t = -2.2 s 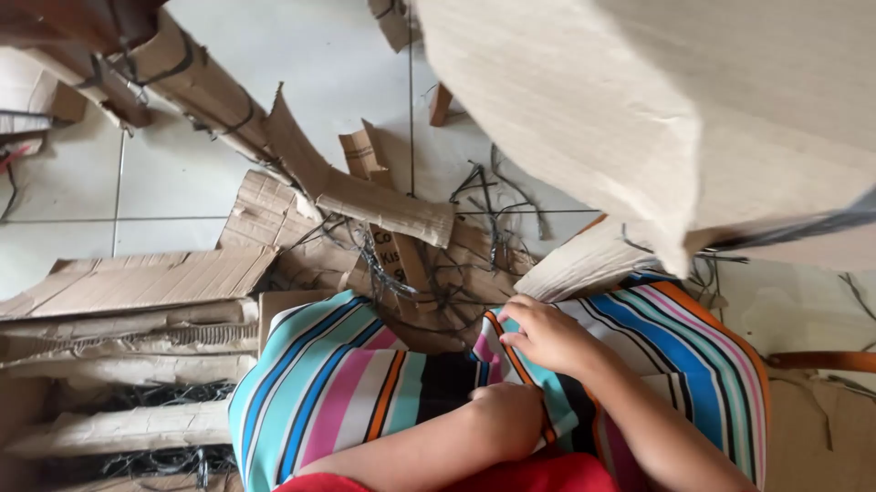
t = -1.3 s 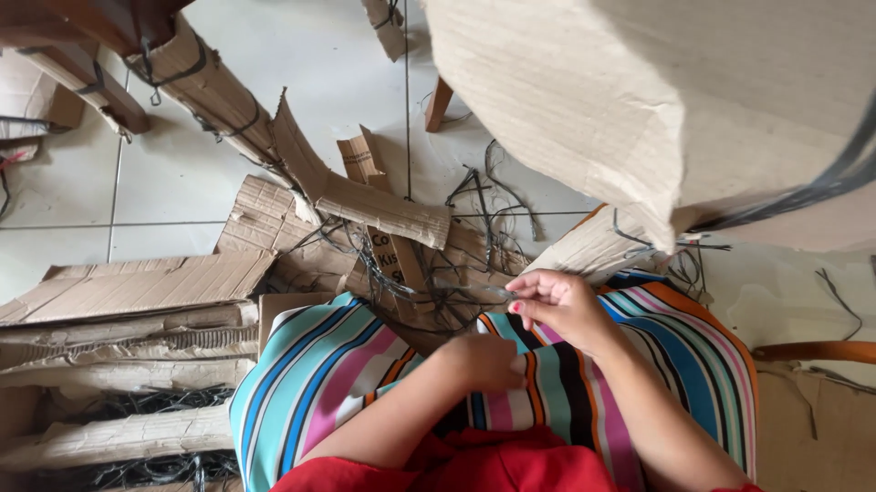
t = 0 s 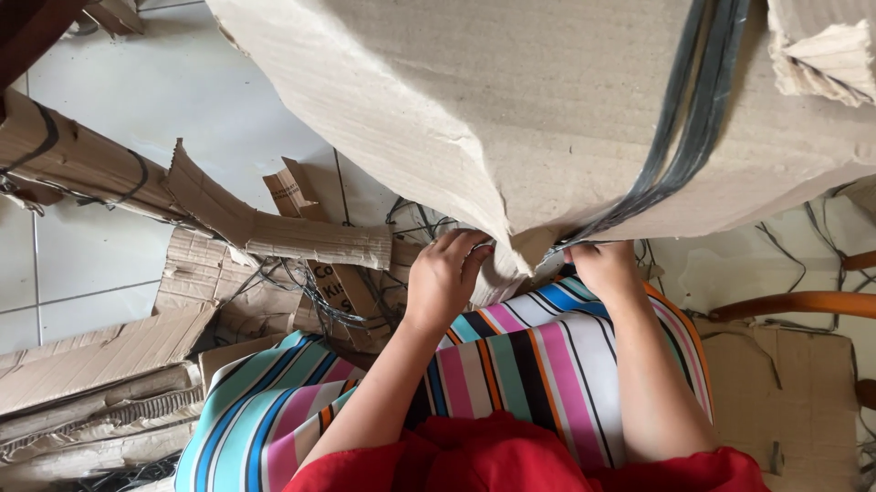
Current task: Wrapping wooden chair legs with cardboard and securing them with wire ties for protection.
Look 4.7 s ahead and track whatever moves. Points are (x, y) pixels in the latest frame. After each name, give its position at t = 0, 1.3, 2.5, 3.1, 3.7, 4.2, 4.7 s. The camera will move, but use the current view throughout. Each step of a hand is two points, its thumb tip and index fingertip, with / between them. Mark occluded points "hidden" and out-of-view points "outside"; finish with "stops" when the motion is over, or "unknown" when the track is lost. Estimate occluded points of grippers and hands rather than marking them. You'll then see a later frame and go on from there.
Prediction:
dark plastic string tie: (550, 251) (514, 292) (526, 279) (532, 279) (550, 261) (543, 278) (536, 266)
left hand: (489, 249)/(484, 234) (518, 286)/(523, 291) (519, 272)/(530, 278) (513, 294)/(515, 300) (539, 277)/(536, 278) (531, 267)/(533, 269) (502, 278)/(502, 281)
right hand: (577, 242)/(571, 263) (521, 296)/(518, 295) (543, 283)/(526, 289) (551, 274)/(555, 287) (570, 262)/(586, 288) (545, 275)/(559, 296) (546, 268)/(546, 270)

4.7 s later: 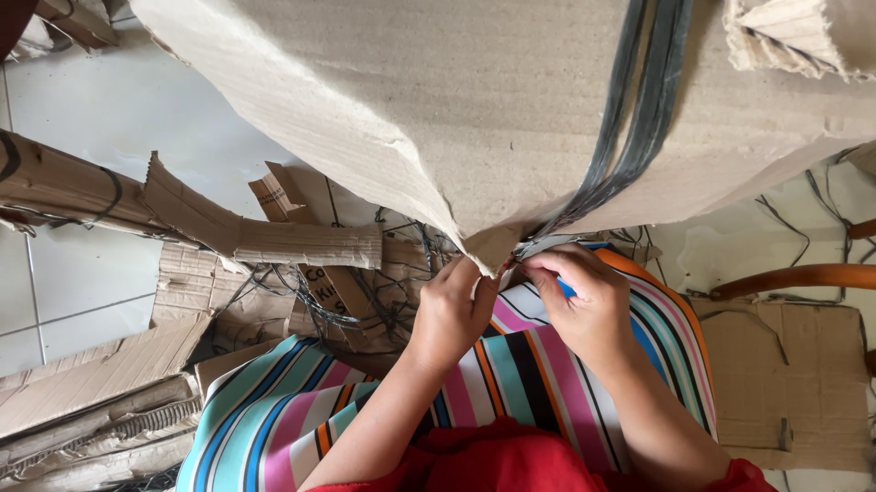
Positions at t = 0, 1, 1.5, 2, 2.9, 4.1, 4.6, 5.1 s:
dark plastic string tie: hidden hidden hidden hidden (343, 317) (480, 314) (573, 231) (543, 226)
left hand: (486, 273)/(487, 276) (505, 285)/(438, 240) (476, 271)/(444, 243) (463, 412)/(434, 404) (482, 410)/(474, 406) (454, 300)/(458, 280) (420, 276)/(421, 261) (455, 256)/(452, 216)
right hand: (526, 261)/(526, 264) (516, 267)/(510, 268) (539, 254)/(548, 246) (500, 328)/(493, 309) (386, 355)/(362, 334) (515, 313)/(510, 308) (602, 242)/(609, 236) (541, 227)/(541, 244)

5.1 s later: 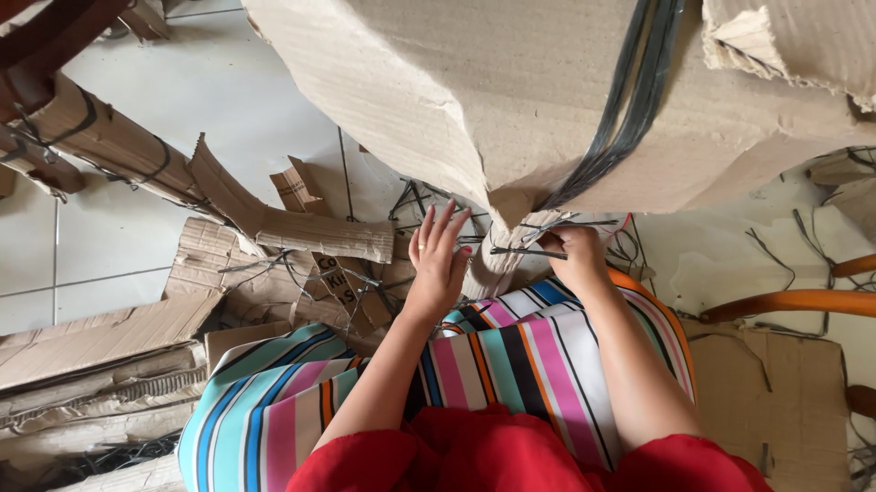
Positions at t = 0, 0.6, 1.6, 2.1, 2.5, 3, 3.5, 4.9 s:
dark plastic string tie: (550, 232) (496, 279) (493, 283) (485, 274) (473, 282) (482, 280) (484, 270) (472, 266)
left hand: (468, 246)/(468, 210) (480, 289)/(473, 287) (489, 287)/(498, 284) (475, 263)/(481, 257) (466, 257)/(469, 247) (479, 284)/(485, 295) (458, 249)/(469, 263) (479, 275)/(478, 271)
right hand: (548, 233)/(547, 249) (529, 282)/(524, 285) (496, 287)/(493, 285) (491, 277)/(485, 278) (485, 283)/(482, 287) (486, 285)/(478, 290) (491, 287)/(502, 292) (480, 276)/(470, 264)

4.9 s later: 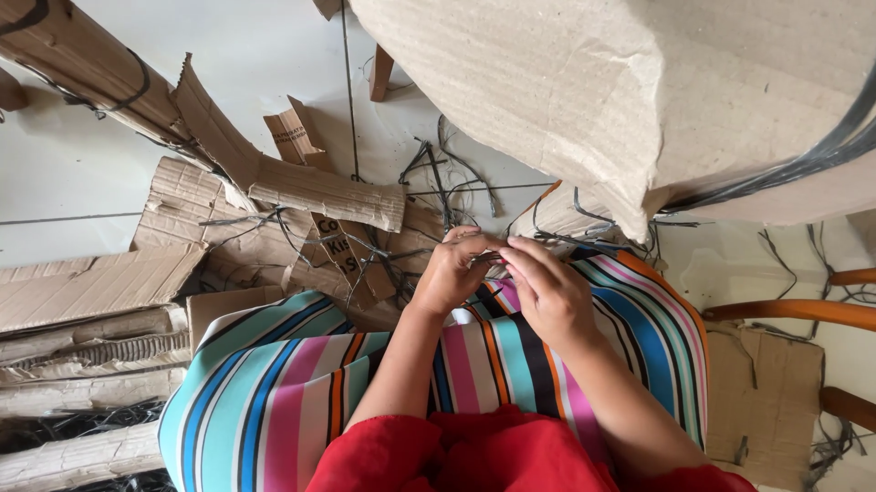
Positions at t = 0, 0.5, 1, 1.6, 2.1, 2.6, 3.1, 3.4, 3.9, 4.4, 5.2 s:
dark plastic string tie: (498, 250) (496, 250) (505, 249) (501, 244) (504, 246) (512, 254) (513, 260) (513, 258) (532, 237) (548, 222) (550, 217)
left hand: (500, 260)/(501, 255) (506, 253)/(504, 249) (506, 265)/(491, 216) (500, 263)/(477, 241) (499, 260)/(468, 217) (494, 249)/(464, 227) (498, 276)/(507, 226) (502, 285)/(511, 225) (517, 259)/(510, 205) (533, 246)/(524, 195) (507, 334)/(500, 304)
right hand: (510, 264)/(501, 250) (514, 257)/(502, 253) (514, 255)/(510, 254) (515, 256)/(508, 253) (510, 261)/(509, 258) (528, 267)/(521, 261) (501, 271)/(525, 249) (497, 264)/(515, 247) (517, 247)/(526, 237) (543, 229)/(540, 209) (543, 267)/(574, 233)

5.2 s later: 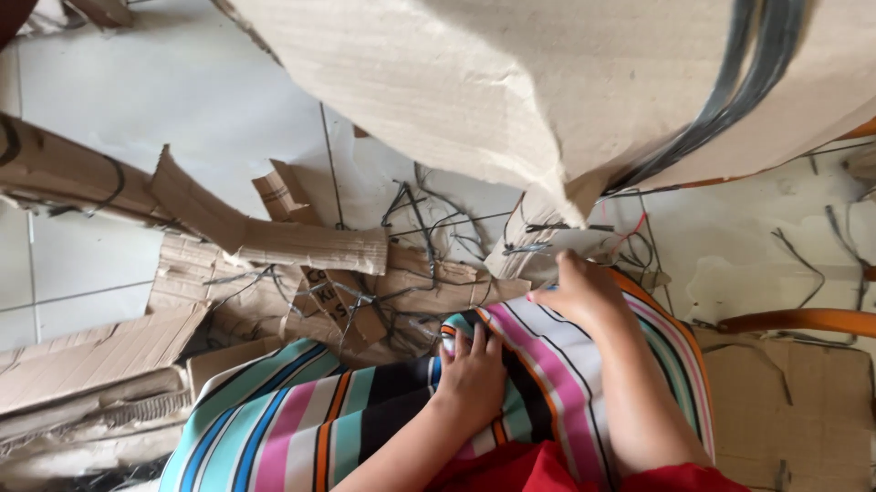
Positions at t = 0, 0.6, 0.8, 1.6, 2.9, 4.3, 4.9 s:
dark plastic string tie: hidden (438, 320) (418, 321) (538, 308) (548, 250) (499, 279) (499, 269)
left hand: (503, 368)/(495, 337) (492, 406)/(479, 386) (490, 404)/(482, 374) (476, 346)/(482, 334) (483, 262)/(475, 228) (504, 286)/(506, 278) (495, 263)/(494, 252)
right hand: (531, 298)/(562, 259) (449, 329)/(454, 319) (429, 361)/(438, 346) (524, 284)/(500, 282) (548, 238)/(547, 247) (505, 295)/(505, 294) (510, 288)/(504, 291)

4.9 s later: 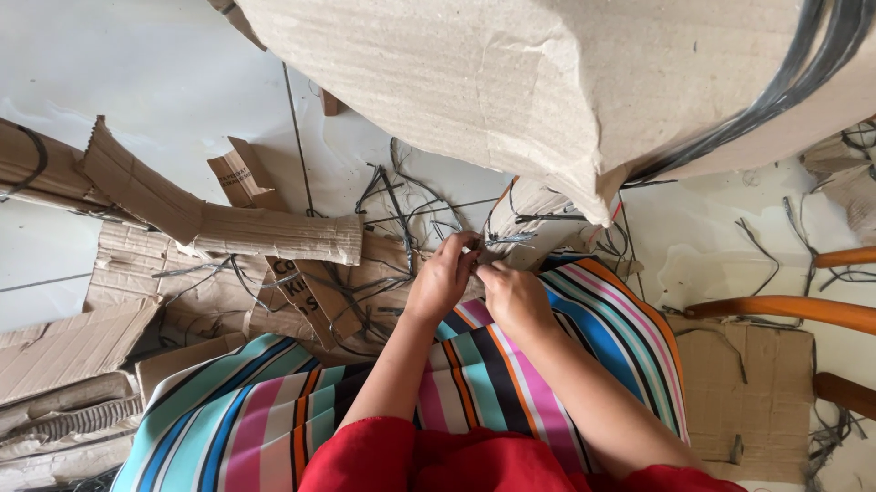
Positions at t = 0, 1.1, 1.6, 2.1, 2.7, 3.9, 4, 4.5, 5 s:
left hand: (473, 249)/(472, 238) (474, 279)/(473, 284) (446, 238)/(454, 244) (445, 225)/(455, 239) (482, 259)/(479, 255) (459, 244)/(440, 207) (459, 249)/(441, 208) (473, 265)/(429, 212) (474, 259)/(431, 215)
right hand: (488, 275)/(481, 278) (481, 275)/(479, 270) (498, 278)/(502, 285) (507, 272)/(506, 275) (477, 271)/(472, 272) (481, 262)/(477, 262) (483, 262)/(475, 260) (490, 260)/(478, 257) (485, 262)/(485, 258)

